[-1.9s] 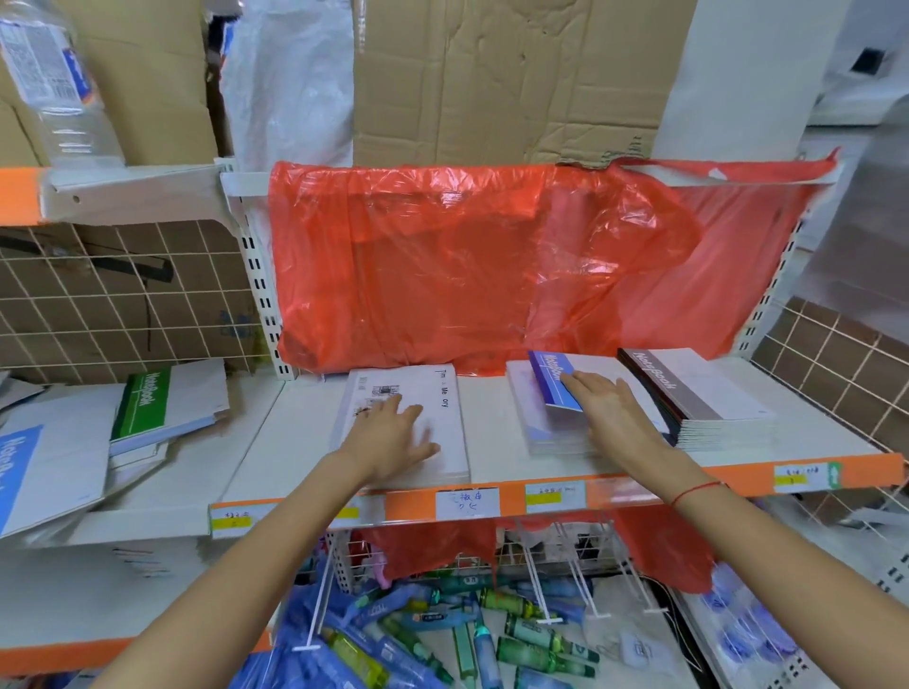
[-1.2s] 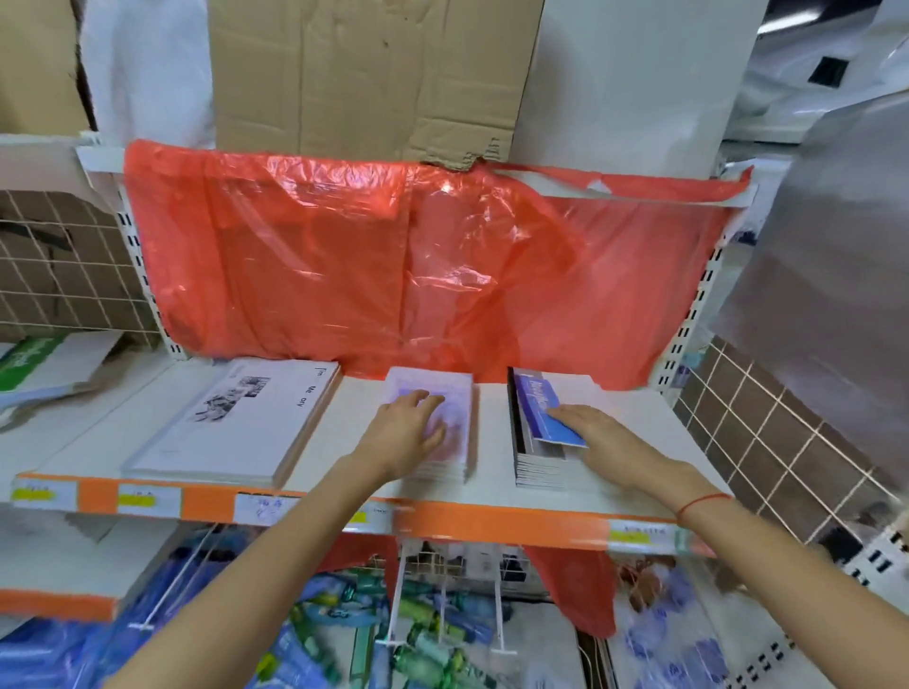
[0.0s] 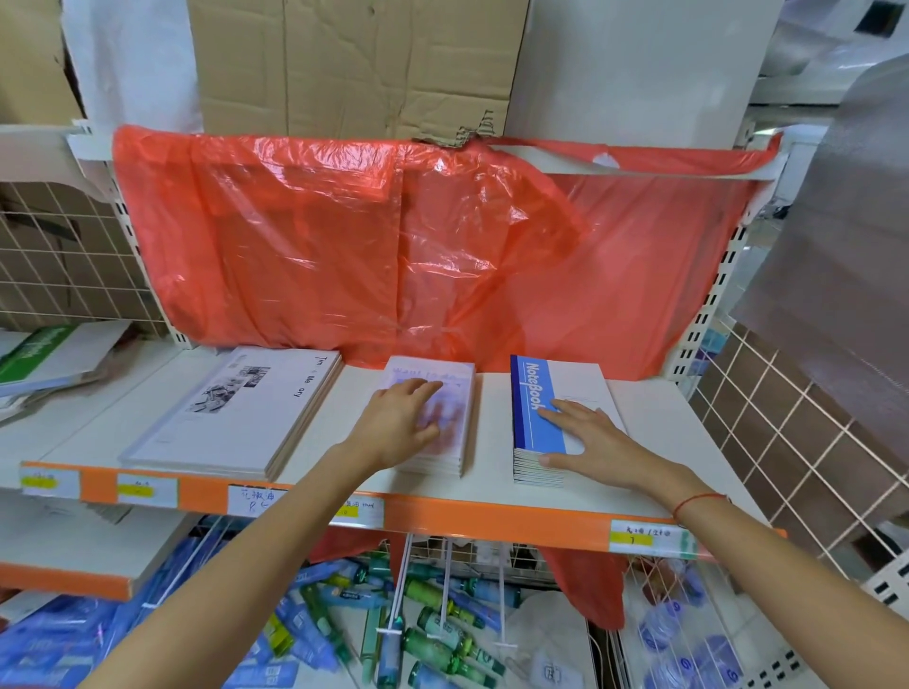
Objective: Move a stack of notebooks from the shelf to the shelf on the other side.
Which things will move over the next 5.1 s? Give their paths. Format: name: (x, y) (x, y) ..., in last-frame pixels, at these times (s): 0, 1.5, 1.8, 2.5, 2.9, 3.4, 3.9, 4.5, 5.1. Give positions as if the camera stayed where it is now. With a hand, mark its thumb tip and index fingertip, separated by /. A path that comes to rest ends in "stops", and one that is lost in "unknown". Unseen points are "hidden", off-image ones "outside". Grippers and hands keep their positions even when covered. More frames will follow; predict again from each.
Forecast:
left hand: (438, 423)/(437, 382) (503, 451)/(502, 447) (506, 449)/(502, 444) (504, 451)/(501, 444) (490, 437)/(497, 427) (412, 421)/(416, 398) (172, 458)/(175, 408) outside outside
right hand: (539, 456)/(537, 404) (536, 455)/(537, 405) (536, 455)/(537, 405) (536, 454)/(537, 405) (541, 457)/(539, 406) (569, 361)/(573, 325) (311, 418)/(325, 370) outside outside

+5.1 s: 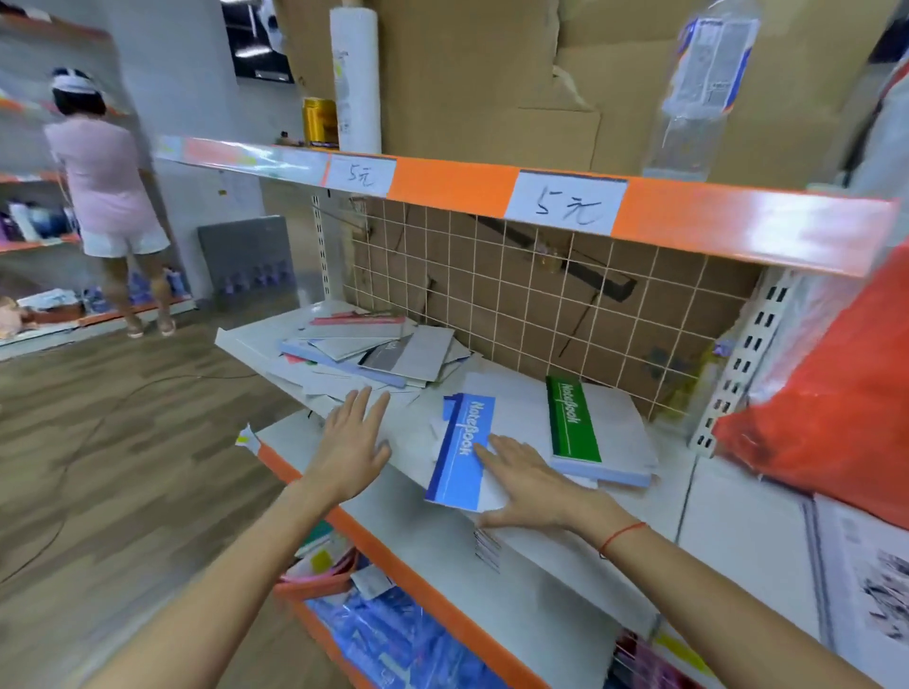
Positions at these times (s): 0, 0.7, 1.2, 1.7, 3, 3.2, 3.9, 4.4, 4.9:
blue and white notebook: (497, 445) (493, 410) (486, 407) (486, 407) (502, 406) (529, 396) outside hidden hidden
red and white notebook: (355, 330) (343, 324) (349, 329) (350, 332) (364, 349) (385, 339) (693, 482) outside outside
left hand: (387, 434)/(382, 383) (342, 340)/(341, 322) (348, 347)/(342, 330) (315, 346)/(325, 344) (340, 365)/(377, 349) (357, 364)/(397, 336) (587, 507)/(691, 504) outside outside
right hand: (471, 514)/(474, 434) (472, 441)/(472, 418) (461, 428)/(469, 415) (465, 428)/(471, 417) (500, 444)/(486, 397) (536, 436)/(513, 385) outside unknown

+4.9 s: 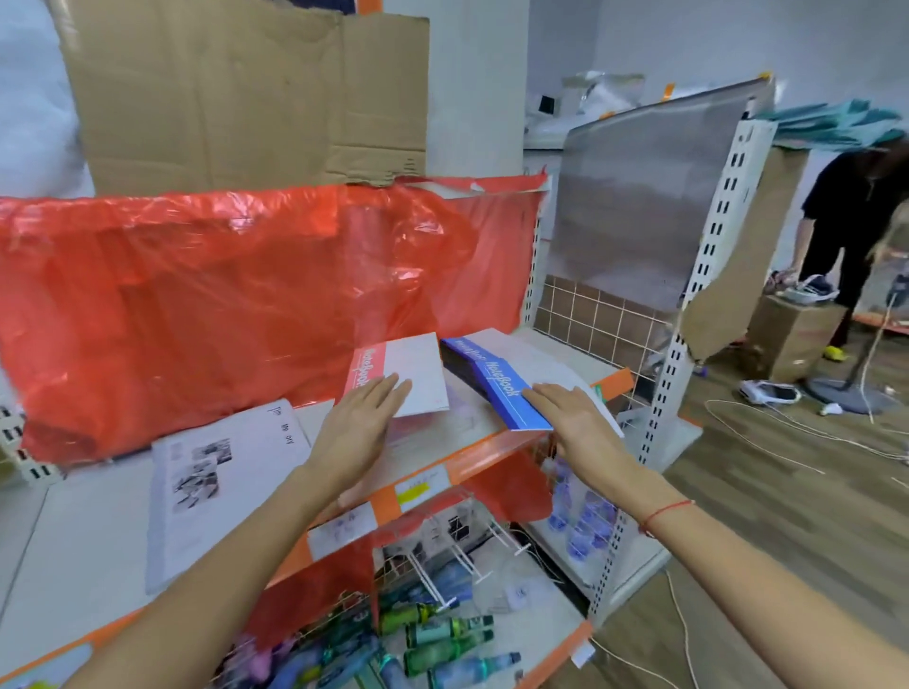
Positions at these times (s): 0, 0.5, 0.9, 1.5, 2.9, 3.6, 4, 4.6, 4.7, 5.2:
blue and white notebook: (537, 388) (529, 349) (512, 348) (517, 353) (508, 350) (523, 361) hidden hidden hidden hidden
red and white notebook: (398, 376) (393, 374) (379, 387) (369, 381) (376, 380) (448, 347) (476, 368) stops
left hand: (371, 416)/(403, 386) (417, 401)/(429, 372) (435, 404)/(433, 375) (416, 416)/(429, 366) (430, 391)/(426, 367) (489, 358)/(487, 349) (521, 371)/(514, 351) (529, 375)/(511, 356) stops
right hand: (586, 451)/(535, 400) (577, 378)/(535, 353) (550, 362)/(509, 347) (524, 391)/(500, 362) (515, 382)/(492, 358) (545, 341)/(529, 329) (570, 335)/(553, 326) (564, 345)/(548, 334) stops

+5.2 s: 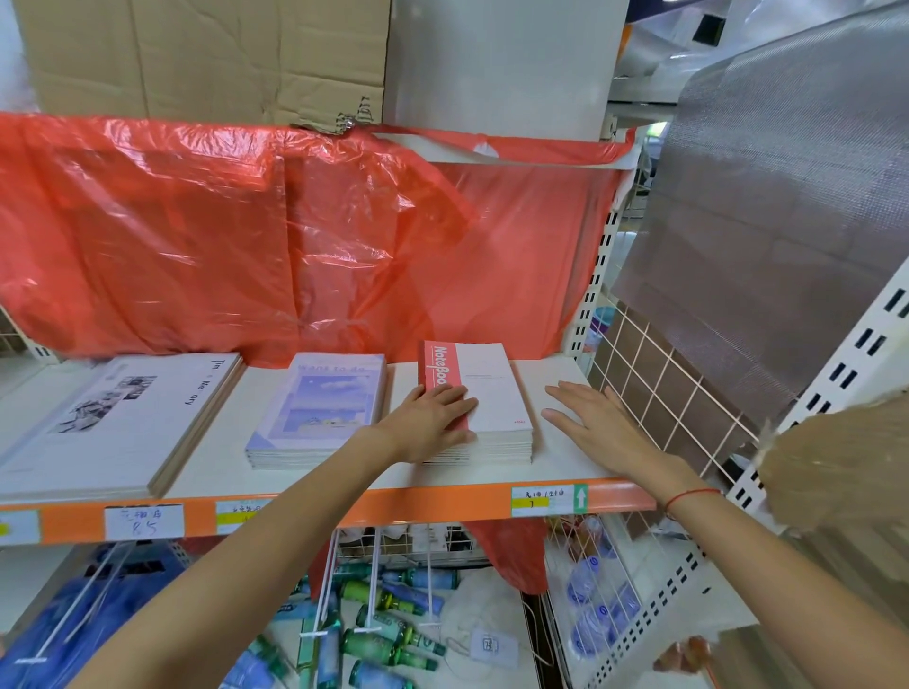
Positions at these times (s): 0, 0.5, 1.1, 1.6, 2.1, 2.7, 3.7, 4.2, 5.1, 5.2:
red and white notebook: (474, 386) (474, 386) (474, 386) (474, 385) (457, 379) stops
left hand: (472, 429)/(475, 393) (472, 428)/(477, 395) (471, 429)/(476, 395) (471, 428)/(476, 396) (322, 426)/(324, 407) outside outside outside outside outside
right hand: (545, 410)/(545, 383) (541, 416)/(541, 387) (543, 418)/(542, 389) (541, 417)/(540, 388) (426, 392)/(419, 371) outside outside outside outside outside

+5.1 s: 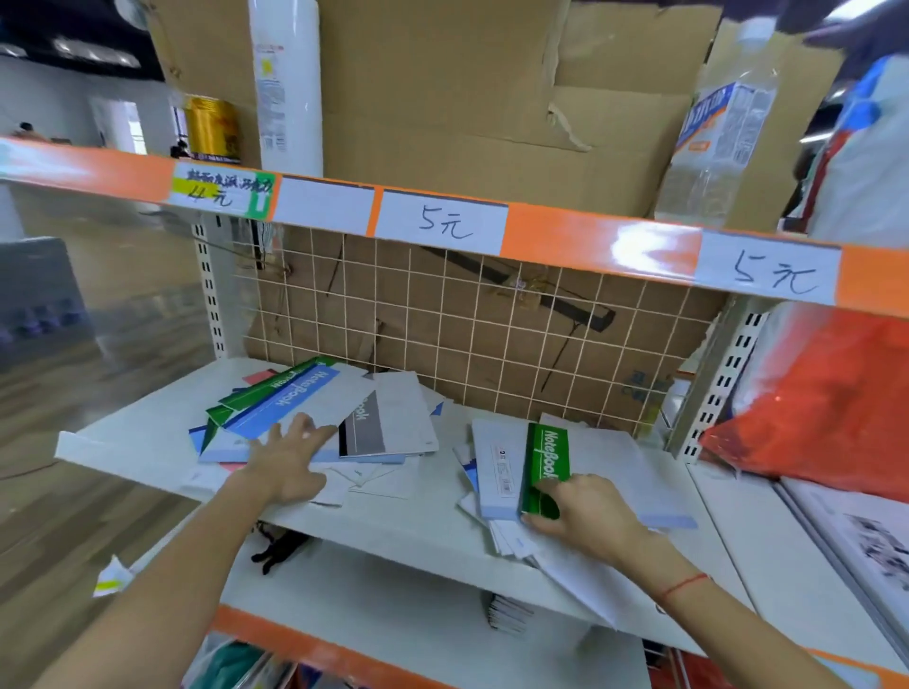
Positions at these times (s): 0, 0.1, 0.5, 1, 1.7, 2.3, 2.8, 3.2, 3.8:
green and white notebook: (579, 467) (578, 469) (575, 471) (563, 479) (568, 473) (642, 467) outside outside outside
blue and white notebook: (303, 406) (307, 408) (304, 419) (320, 420) (326, 421) (428, 398) (822, 516) outside outside
left hand: (319, 476)/(333, 425) (318, 475)/(329, 423) (308, 475)/(314, 424) (322, 474)/(334, 432) (297, 453)/(332, 419) (400, 443)/(435, 394) (791, 553)/(851, 535) outside outside
right hand: (517, 507)/(540, 504) (516, 508)/(544, 506) (515, 505)/(540, 502) (505, 535)/(519, 474) (556, 565)/(545, 516) (701, 575)/(643, 486) outside outside outside

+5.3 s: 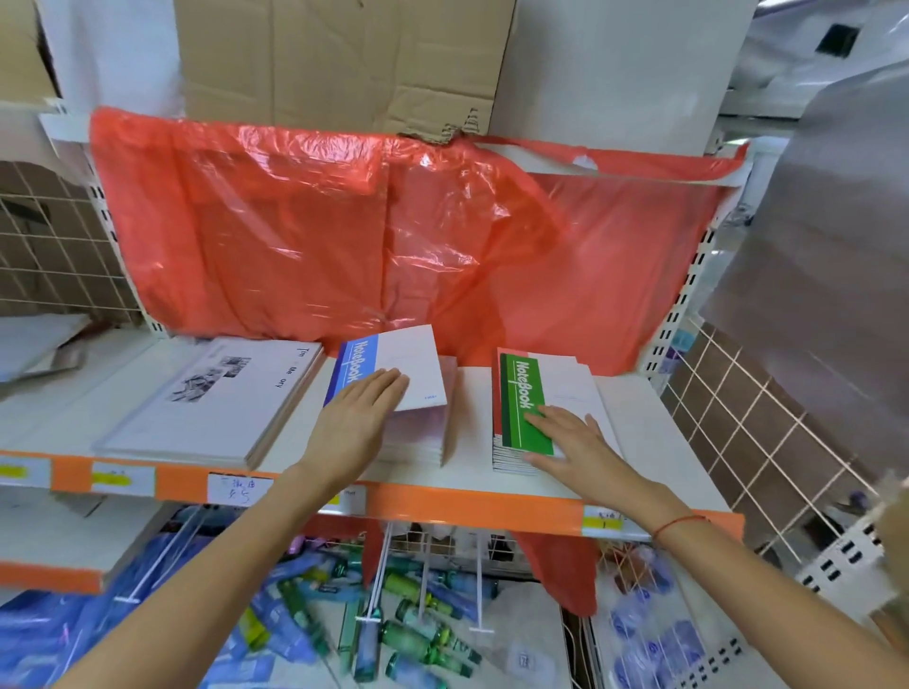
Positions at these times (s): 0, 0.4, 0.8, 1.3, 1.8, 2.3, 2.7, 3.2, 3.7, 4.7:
green and white notebook: (550, 402) (549, 397) (547, 395) (546, 396) (545, 394) (575, 430) hidden hidden hidden hidden
blue and white notebook: (388, 369) (394, 367) (394, 367) (394, 367) (415, 369) (535, 376) (542, 400) (550, 399) stops
left hand: (370, 409)/(393, 382) (376, 404)/(400, 379) (369, 417)/(399, 377) (371, 414)/(398, 377) (389, 420)/(418, 381) (515, 412)/(535, 400) (544, 444)/(550, 409) (556, 442)/(562, 409) stops
right hand: (522, 452)/(525, 408) (513, 441)/(519, 400) (514, 437)/(516, 397) (513, 436)/(514, 395) (521, 432)/(521, 393) (633, 409)/(635, 384) (632, 423)/(633, 395) (632, 424)/(634, 397) (631, 427)/(632, 399) (624, 432)/(624, 402)

